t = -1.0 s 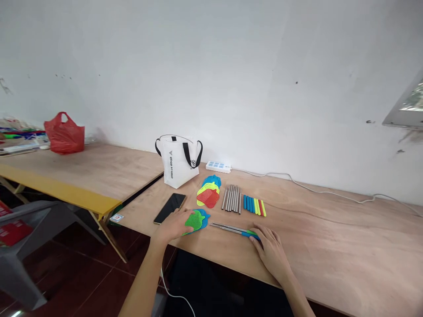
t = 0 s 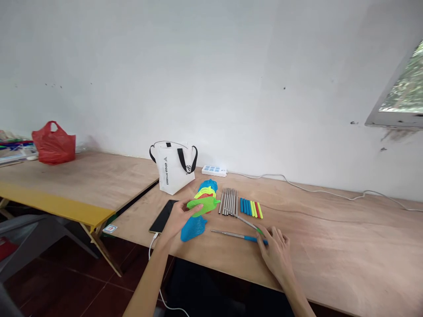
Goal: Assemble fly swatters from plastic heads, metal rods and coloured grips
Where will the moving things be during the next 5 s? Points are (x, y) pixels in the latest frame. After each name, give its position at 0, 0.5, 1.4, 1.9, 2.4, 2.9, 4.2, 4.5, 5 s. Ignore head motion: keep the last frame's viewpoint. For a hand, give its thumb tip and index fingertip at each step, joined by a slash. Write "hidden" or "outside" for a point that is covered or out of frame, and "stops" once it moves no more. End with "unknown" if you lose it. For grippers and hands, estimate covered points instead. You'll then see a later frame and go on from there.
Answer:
green swatter head: (202, 206) (205, 207) (215, 214) (214, 213) (213, 217) (218, 227) (204, 221) (204, 229) (208, 229)
blue swatter head: (194, 228) (194, 228) (194, 228) (194, 228) (194, 228) (194, 228) (194, 228) (192, 232) (190, 238)
metal rod with green grip: (251, 225) (252, 224) (250, 232) (250, 232) (250, 238) (262, 247) (243, 228) (248, 229) (248, 229)
left hand: (204, 206)/(202, 204) (205, 200)/(204, 196) (216, 205)/(215, 200) (215, 205)/(215, 201) (218, 212)/(217, 212) (228, 221)/(225, 223) (210, 214)/(203, 203) (201, 220)/(199, 212) (194, 234)/(191, 224)
right hand: (261, 235)/(256, 227) (261, 235)/(258, 225) (255, 240)/(248, 231) (254, 241)/(247, 231) (255, 244)/(247, 233) (250, 243)/(245, 239) (245, 243)/(242, 237) (244, 243)/(246, 243) (248, 240)/(249, 239)

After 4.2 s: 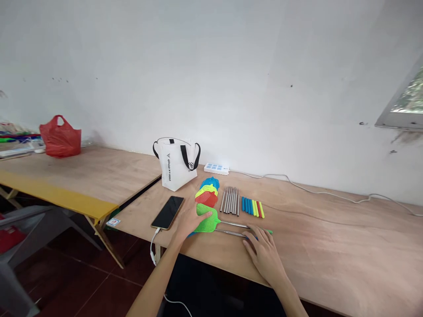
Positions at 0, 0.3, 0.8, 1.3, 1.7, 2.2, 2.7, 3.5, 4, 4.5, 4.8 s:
green swatter head: (206, 218) (206, 226) (210, 227) stops
blue swatter head: (191, 232) (191, 233) (190, 234) (188, 201) (205, 204) (210, 205) (210, 207) (225, 224) (225, 229) (208, 222) (209, 232)
metal rod with blue grip: (238, 234) (238, 234) (238, 234) (253, 239) (249, 236) (252, 228) (251, 230) (273, 249) (273, 253) (251, 235) (251, 236)
left hand: (211, 211)/(204, 200) (202, 217)/(200, 209) (194, 230)/(192, 221) (193, 201)/(192, 198) (208, 201)/(204, 200) (210, 197)/(209, 195) (213, 200)/(210, 198) (230, 221)/(225, 223) (234, 223)/(230, 225) (214, 211)/(212, 207) (210, 221)/(209, 217)
right hand: (246, 241)/(243, 236) (244, 241)/(246, 242) (248, 238)/(249, 238) (250, 237)/(252, 240) (250, 237)/(250, 239) (256, 235)/(249, 227) (257, 237)/(249, 228) (251, 241)/(245, 237) (248, 244)/(242, 243) (266, 240)/(264, 238) (267, 240)/(264, 237)

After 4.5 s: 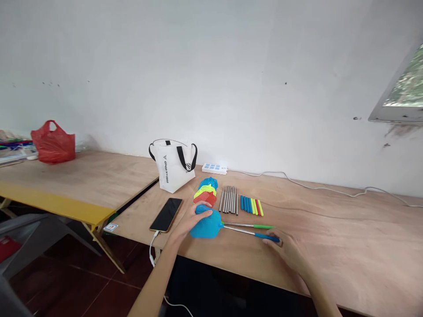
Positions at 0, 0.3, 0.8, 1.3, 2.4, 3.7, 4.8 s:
blue swatter head: (207, 223) (209, 233) (210, 226) stops
left hand: (213, 211)/(211, 208) (209, 222)/(209, 218) (209, 215)/(212, 214) stops

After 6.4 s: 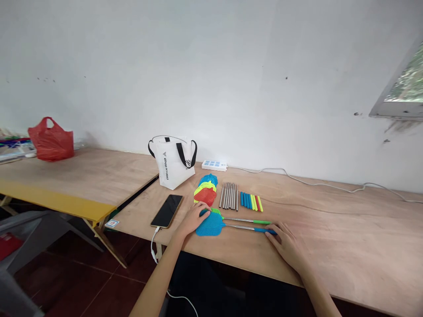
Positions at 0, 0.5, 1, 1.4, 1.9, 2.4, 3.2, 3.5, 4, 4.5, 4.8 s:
blue swatter head: (210, 225) (210, 225) (210, 225) (210, 225) (207, 219) (206, 220) (190, 212) (189, 212) (201, 218) stops
metal rod with blue grip: (251, 229) (251, 229) (251, 229) (251, 229) (252, 227) (257, 231) (265, 223) (265, 223) (265, 234) (259, 237) (255, 236)
left hand: (211, 211)/(212, 213) (211, 211)/(211, 213) (210, 211)/(211, 213) (210, 211)/(211, 212) (233, 226)/(232, 227) (239, 227)/(237, 232) (223, 218)/(220, 222) (226, 217)/(223, 223) (236, 227)/(233, 229) (244, 234)/(239, 235) (242, 234)/(236, 235)
right hand: (268, 233)/(265, 232) (267, 233)/(265, 232) (268, 233)/(265, 231) (268, 233)/(265, 231) (272, 231)/(268, 228) (255, 235)/(251, 230) (286, 227)/(284, 228) (286, 227)/(284, 229) (270, 233)/(267, 237) (252, 235)/(251, 241) (248, 236)/(247, 240)

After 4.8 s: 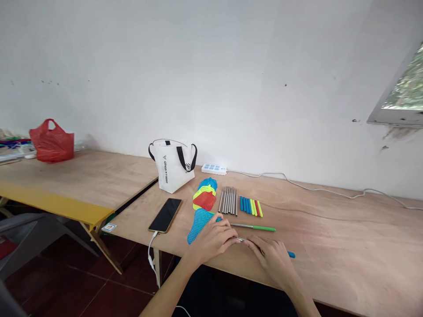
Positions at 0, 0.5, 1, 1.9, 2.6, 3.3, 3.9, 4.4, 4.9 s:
green swatter head: (214, 222) (214, 222) (214, 222) hidden (209, 218) (229, 207) (197, 219) (182, 210) (179, 206)
blue swatter head: (201, 225) (193, 220) (180, 216) (201, 224) (197, 235) (202, 234) stops
metal rod with green grip: (249, 226) (249, 226) (249, 226) (249, 226) (249, 227) (267, 223) (246, 230) (251, 229) (259, 234)
metal rod with blue grip: (255, 243) (255, 236) (265, 229) (255, 243) (249, 250) stops
left hand: (242, 240)/(235, 241) (231, 232)/(223, 233) (219, 221)/(214, 225) (242, 241)/(236, 241) (236, 250)/(227, 250) (231, 245)/(229, 245) (236, 227)/(233, 230) (221, 219)/(218, 224) (215, 216)/(213, 222)
right hand: (248, 242)/(247, 247) (262, 238)/(259, 239) (295, 235)/(292, 236) (249, 240)/(249, 248) (257, 234)/(254, 231) (278, 226)/(275, 227) (259, 235)/(252, 231) (273, 236)/(270, 239) (296, 241)/(300, 255)

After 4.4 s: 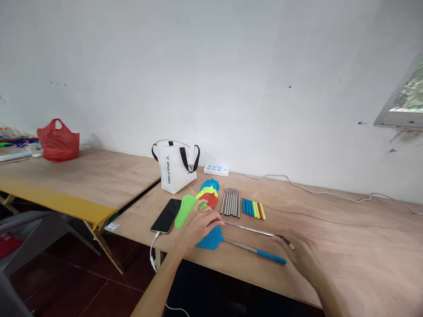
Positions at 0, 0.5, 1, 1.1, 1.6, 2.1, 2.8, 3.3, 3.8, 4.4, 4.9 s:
green swatter head: (187, 211) (181, 208) (193, 216) (201, 221) (199, 220) (185, 213) (186, 213) (200, 224) (202, 223) (206, 220) (211, 224)
metal rod with green grip: (254, 232) (262, 237) (256, 235) (250, 240) (254, 239) (259, 230) (263, 240) (254, 247) (255, 239) (248, 234) (251, 238)
left hand: (224, 221)/(221, 225) (218, 218)/(216, 223) (234, 228)/(231, 231) (240, 234)/(236, 236) (240, 235)/(235, 236) (223, 222)/(220, 226) (229, 228)/(224, 232) (243, 241)/(237, 242) (244, 238)/(237, 238) (224, 226)/(224, 228) (211, 217)/(213, 215)
right hand: (276, 239)/(274, 243) (300, 245)/(304, 260) (275, 238)/(276, 248) (262, 239)/(262, 250) (254, 240)/(253, 244) (288, 237)/(287, 239) (294, 245)/(303, 263) (254, 242)/(256, 257) (253, 242)/(255, 249) (258, 238)/(257, 241) (263, 250)/(261, 243)

